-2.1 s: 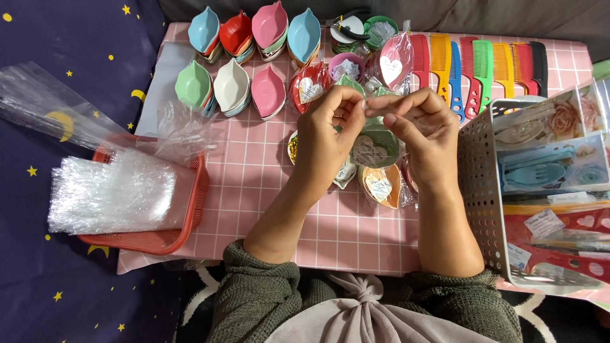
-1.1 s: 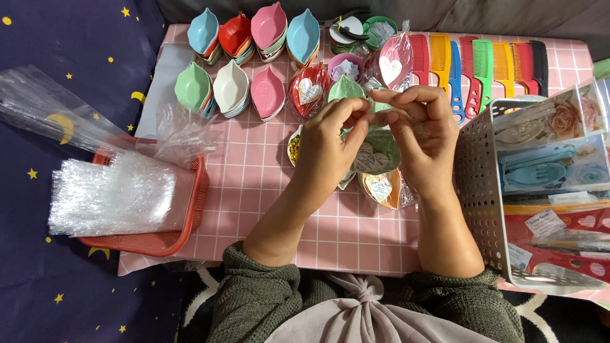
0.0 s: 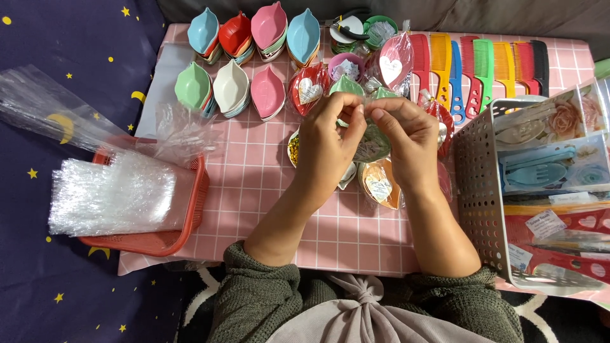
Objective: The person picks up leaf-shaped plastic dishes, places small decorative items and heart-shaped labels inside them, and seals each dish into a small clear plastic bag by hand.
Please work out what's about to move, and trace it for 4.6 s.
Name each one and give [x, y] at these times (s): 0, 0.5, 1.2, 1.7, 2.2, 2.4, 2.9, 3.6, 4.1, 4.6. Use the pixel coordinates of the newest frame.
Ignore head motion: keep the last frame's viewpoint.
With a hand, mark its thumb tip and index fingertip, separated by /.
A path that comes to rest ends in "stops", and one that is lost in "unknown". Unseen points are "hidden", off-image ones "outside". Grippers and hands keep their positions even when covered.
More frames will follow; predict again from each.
left hand: [359, 108]/[360, 111] [363, 116]/[363, 108] [359, 111]/[357, 111] [364, 106]/[362, 109] [371, 115]/[367, 108] [370, 119]/[366, 108] [368, 117]/[369, 110] [360, 109]/[359, 113] [364, 107]/[365, 104] [371, 116]/[369, 106]
right hand: [371, 110]/[367, 105] [372, 108]/[365, 100] [375, 107]/[374, 103] [380, 102]/[369, 105] [382, 103]/[367, 107] [389, 101]/[367, 107] [394, 106]/[374, 98] [376, 112]/[367, 108] [382, 110]/[369, 110] [387, 110]/[368, 107]

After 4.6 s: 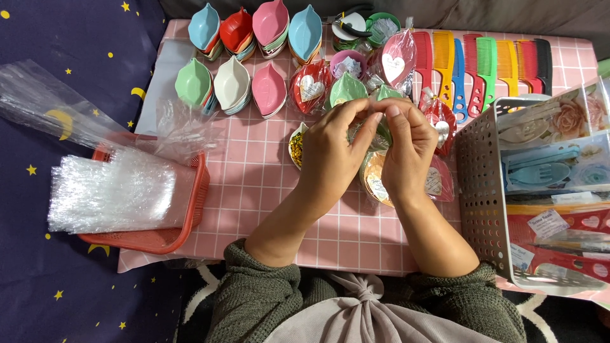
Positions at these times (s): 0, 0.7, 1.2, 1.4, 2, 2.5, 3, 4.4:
green leaf dish in clear bag with heart label: [377, 139] [375, 142] [377, 139] [377, 139] [374, 132] [375, 130] [378, 129] [390, 130]
left hand: [374, 114]/[372, 103] [366, 111]/[365, 108] [367, 112]/[369, 108] [370, 115]/[371, 108] [369, 108]/[368, 102] [367, 108]/[368, 107] [364, 102]/[367, 103] [369, 106]/[372, 105]

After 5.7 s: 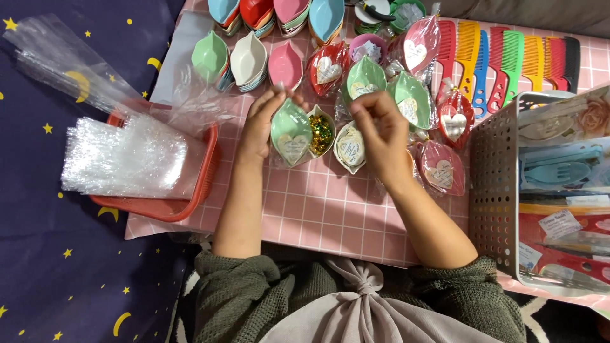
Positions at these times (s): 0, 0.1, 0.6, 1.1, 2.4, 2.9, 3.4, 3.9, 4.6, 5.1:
green leaf dish in clear bag with heart label: [291, 133] [282, 140] [279, 139] [281, 138] [282, 147] [283, 148] [284, 148] [284, 148] [306, 145] [338, 133]
gold twist tie: hidden hidden hidden hidden hidden hidden hidden [318, 127] [323, 120] [366, 101]
left hand: [284, 94]/[290, 94] [277, 105]/[282, 106] [282, 114]/[290, 117] [277, 110]/[284, 115] [275, 108]/[281, 112] [275, 107]/[282, 113] [277, 108]/[284, 112] [277, 107]/[284, 113] [315, 121]/[322, 130] [341, 101]/[349, 104]
right hand: [352, 107]/[350, 109] [327, 123]/[328, 123] [274, 174]/[269, 146] [274, 173]/[272, 144] [315, 129]/[316, 130] [306, 133]/[317, 130] [312, 139]/[311, 133] [319, 131]/[317, 127] [322, 116]/[322, 117] [377, 101]/[380, 101]

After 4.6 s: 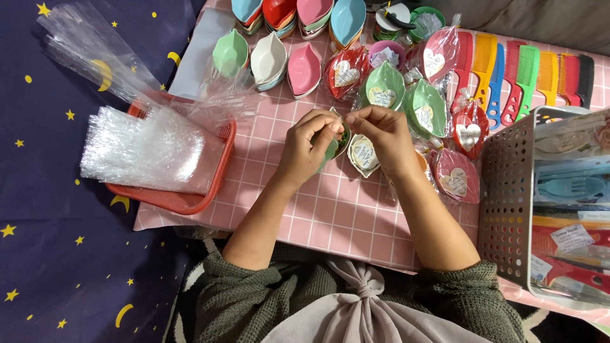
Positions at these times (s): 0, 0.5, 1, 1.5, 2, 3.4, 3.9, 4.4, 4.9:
green leaf dish in clear bag with heart label: [326, 146] [361, 135] [410, 126] [426, 121] [429, 118] [451, 135] [460, 140] [456, 139] [443, 150]
gold twist tie: [344, 122] [391, 105] [423, 94] [429, 90] [439, 95] [466, 115] [471, 118] [458, 114] [451, 109]
left hand: [336, 123]/[342, 132] [367, 104]/[373, 108] [422, 92]/[424, 89] [428, 84]/[433, 81] [437, 94]/[441, 90] [457, 122]/[471, 117] [455, 123]/[471, 120] [449, 113]/[460, 104] [441, 103]/[454, 100]
right hand: [343, 118]/[343, 119] [402, 106]/[405, 106] [422, 100]/[429, 101] [427, 93]/[435, 98] [440, 95]/[443, 94] [471, 112]/[472, 113] [475, 113]/[475, 111] [454, 121]/[454, 114] [438, 113]/[438, 115]

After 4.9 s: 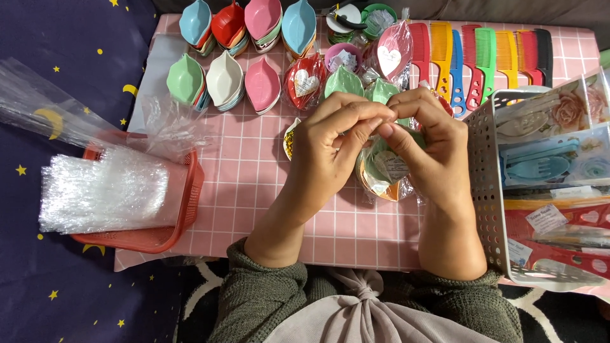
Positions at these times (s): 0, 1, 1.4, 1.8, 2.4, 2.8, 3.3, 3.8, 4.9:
green leaf dish in clear bag with heart label: [389, 160] [379, 142] [380, 139] [393, 113] [373, 125] [360, 134] [397, 90] [349, 89] [344, 93]
gold twist tie: [390, 118] [376, 98] [369, 100] [394, 66] [371, 96] [356, 96] [403, 41] [346, 55] [345, 56]
left hand: [375, 116]/[388, 111] [372, 97]/[374, 92] [362, 92]/[366, 92] [370, 83]/[346, 43] [369, 120]/[357, 119] [355, 120]/[345, 119] [257, 145]/[257, 137] [257, 150]/[259, 141] [121, 205]/[107, 218]
right hand: [380, 122]/[383, 123] [380, 99]/[378, 95] [373, 115]/[368, 92] [386, 116]/[389, 124] [383, 129]/[378, 141] [382, 129]/[384, 127] [419, 85]/[411, 91] [369, 87]/[369, 89] [362, 84]/[375, 82]

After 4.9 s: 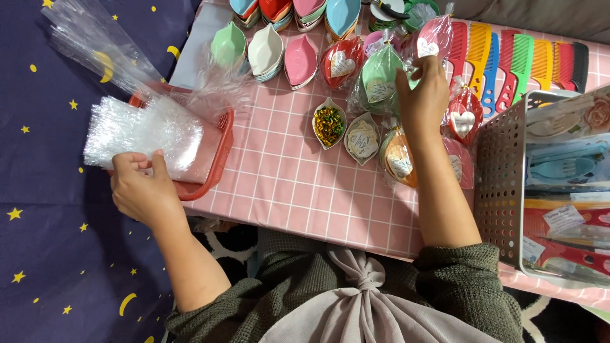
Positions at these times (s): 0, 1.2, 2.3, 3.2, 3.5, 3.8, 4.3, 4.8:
small clear plastic bag: [148, 152] [316, 146] [295, 162] [300, 169] [300, 167] [305, 174] [301, 176] [303, 163]
pink leaf-shaped dish: [301, 59] [301, 59] [301, 59] [302, 83] [302, 115] [306, 139] [307, 155] [305, 157]
left hand: [159, 153]/[146, 162] [290, 147]/[291, 146] [271, 141]/[277, 140] [278, 141]/[280, 138] [280, 136]/[281, 135] [301, 160]/[287, 131] [299, 167]/[299, 154] [295, 140]/[300, 133]
right hand: [400, 70]/[414, 69] [349, 134]/[351, 130] [326, 49]/[322, 48] [323, 64]/[318, 68] [318, 100]/[313, 91] [317, 122]/[303, 110] [312, 131]/[307, 129] [307, 133]/[308, 129]

